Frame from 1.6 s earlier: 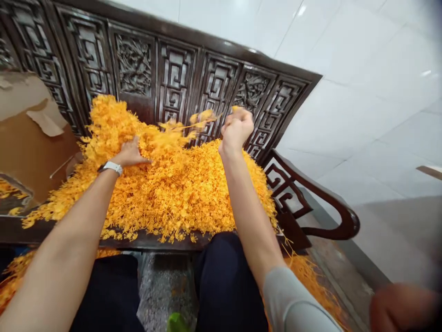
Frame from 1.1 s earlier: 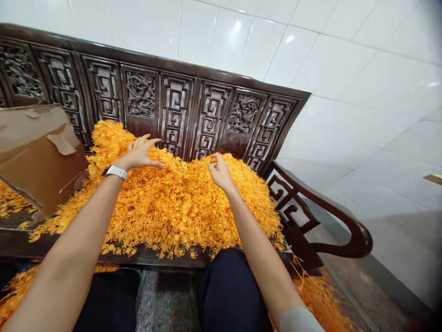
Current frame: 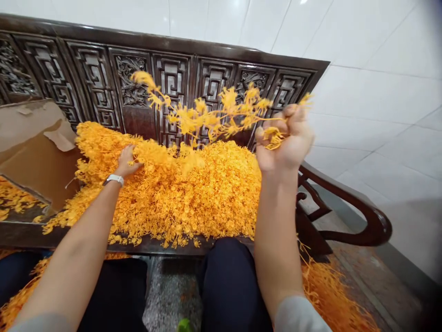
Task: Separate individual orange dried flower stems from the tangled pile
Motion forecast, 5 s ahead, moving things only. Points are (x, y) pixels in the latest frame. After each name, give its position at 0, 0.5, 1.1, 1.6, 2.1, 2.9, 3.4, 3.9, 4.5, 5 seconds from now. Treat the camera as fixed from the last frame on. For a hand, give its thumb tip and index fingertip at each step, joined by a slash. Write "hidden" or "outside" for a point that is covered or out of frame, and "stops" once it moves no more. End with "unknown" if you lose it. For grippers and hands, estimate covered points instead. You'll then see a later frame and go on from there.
orange dried flower stem: (221, 113) (215, 142) (211, 147) (201, 151) (175, 156) (217, 137) (229, 172) (188, 140) (196, 161) (180, 129)
left hand: (148, 160)/(136, 147) (203, 153)/(199, 132) (201, 142)/(199, 139) (187, 146)/(193, 146) unknown
right hand: (297, 95)/(276, 120) (243, 121)/(224, 131) (240, 125)/(226, 141) (207, 155)/(212, 169) (198, 178)/(192, 183) (222, 142)/(220, 148) (257, 145)/(238, 154) (243, 144)/(243, 144) (200, 168)/(217, 181) (232, 151)/(237, 152)

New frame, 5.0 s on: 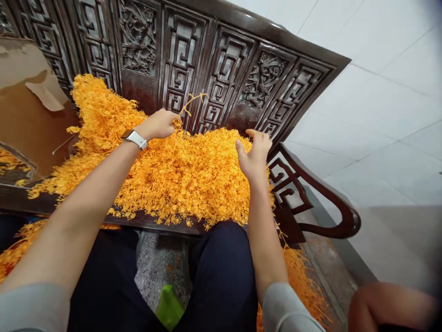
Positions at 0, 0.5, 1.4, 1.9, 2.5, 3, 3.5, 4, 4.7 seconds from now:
orange dried flower stem: (188, 105) (182, 97) (228, 106) (208, 127) (163, 91) (96, 58) (237, 130) (207, 104) (229, 124)
left hand: (171, 129)/(177, 129) (206, 101)/(210, 105) (229, 134)/(212, 142) (214, 113)/(205, 127) (176, 82)/(165, 100) (117, 76)/(116, 79) (254, 131)/(239, 136) (217, 85)/(216, 103) (239, 105)/(242, 123)
right hand: (243, 136)/(246, 139) (213, 119)/(214, 128) (242, 115)/(230, 127) (242, 112)/(224, 128) (244, 121)/(237, 135) (256, 129)/(254, 143) (251, 113)/(240, 131) (261, 122)/(257, 139) (223, 127)/(222, 114)

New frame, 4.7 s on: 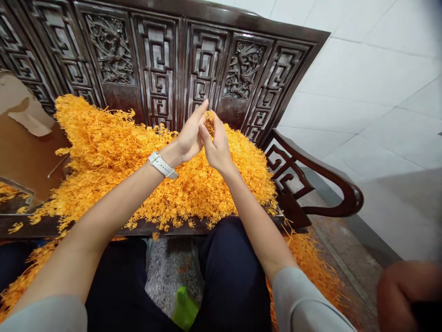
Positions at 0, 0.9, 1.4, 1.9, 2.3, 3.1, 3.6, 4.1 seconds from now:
orange dried flower stem: (209, 121) (193, 113) (183, 108) (207, 134) (196, 117) (159, 95) (184, 104) (201, 121)
left hand: (212, 101)/(222, 118) (195, 125)/(184, 133) (178, 67)/(184, 97) (204, 136)/(198, 127) (194, 124)/(192, 127) (159, 72)/(166, 99) (175, 84)/(176, 102) (203, 117)/(194, 129)
right hand: (202, 125)/(202, 111) (237, 120)/(240, 137) (185, 139)/(191, 121) (201, 129)/(203, 135) (192, 138)/(201, 139) (220, 124)/(199, 133) (216, 116)/(206, 121) (225, 127)/(224, 133)

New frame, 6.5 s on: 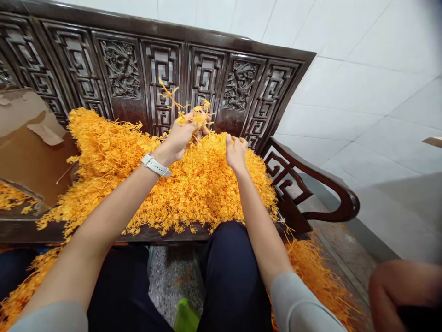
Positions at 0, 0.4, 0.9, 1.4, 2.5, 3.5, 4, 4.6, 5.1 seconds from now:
orange dried flower stem: (190, 113) (197, 125) (243, 127) (234, 129) (213, 123) (219, 129) (222, 133) (239, 135) (230, 142)
left hand: (207, 116)/(208, 123) (211, 122)/(212, 130) (179, 164)/(191, 143) (243, 135)/(234, 123) (220, 105)/(221, 115) (226, 114)/(211, 135) (227, 105)/(213, 132) (200, 88)/(201, 116) (202, 130)/(201, 133)
right hand: (229, 131)/(227, 140) (218, 127)/(214, 133) (239, 123)/(228, 137) (246, 120)/(221, 133) (213, 131)/(212, 143) (220, 126)/(213, 140) (225, 121)/(222, 141) (241, 112)/(237, 136) (228, 121)/(226, 139)

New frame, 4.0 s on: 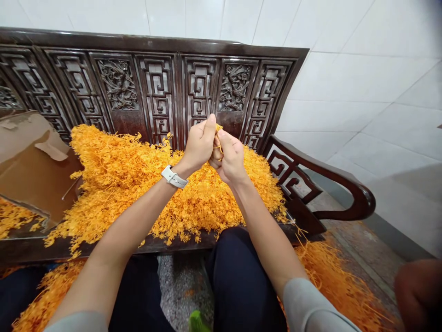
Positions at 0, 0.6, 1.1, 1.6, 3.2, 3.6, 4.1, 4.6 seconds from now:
orange dried flower stem: (218, 138) (235, 139) (227, 146) (221, 149) (160, 130) (172, 122) (199, 127) (212, 137)
left hand: (220, 110)/(209, 138) (192, 96)/(195, 123) (199, 136)/(199, 139) unknown
right hand: (219, 127)/(219, 146) (234, 117)/(234, 140) (223, 126)/(223, 143) (221, 127)/(216, 145) (248, 133)/(247, 141) (217, 148)/(217, 151) (210, 138)/(209, 146) (219, 135)/(214, 149)

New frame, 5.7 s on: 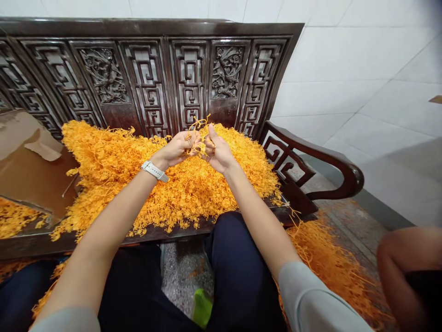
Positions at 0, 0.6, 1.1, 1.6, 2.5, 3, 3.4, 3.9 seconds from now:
orange dried flower stem: (199, 136) (200, 134) (205, 136) (158, 101) (222, 152) (197, 134) (134, 83) (162, 99)
left hand: (204, 148)/(196, 144) (201, 140)/(192, 142) (208, 140)/(192, 141) (157, 88)/(149, 115) (225, 162)/(211, 169) (207, 132)/(187, 152) (128, 77)/(113, 110) (153, 86)/(146, 117)
right hand: (208, 122)/(212, 147) (209, 124)/(212, 149) (216, 115)/(223, 138) (220, 128)/(220, 133) unknown

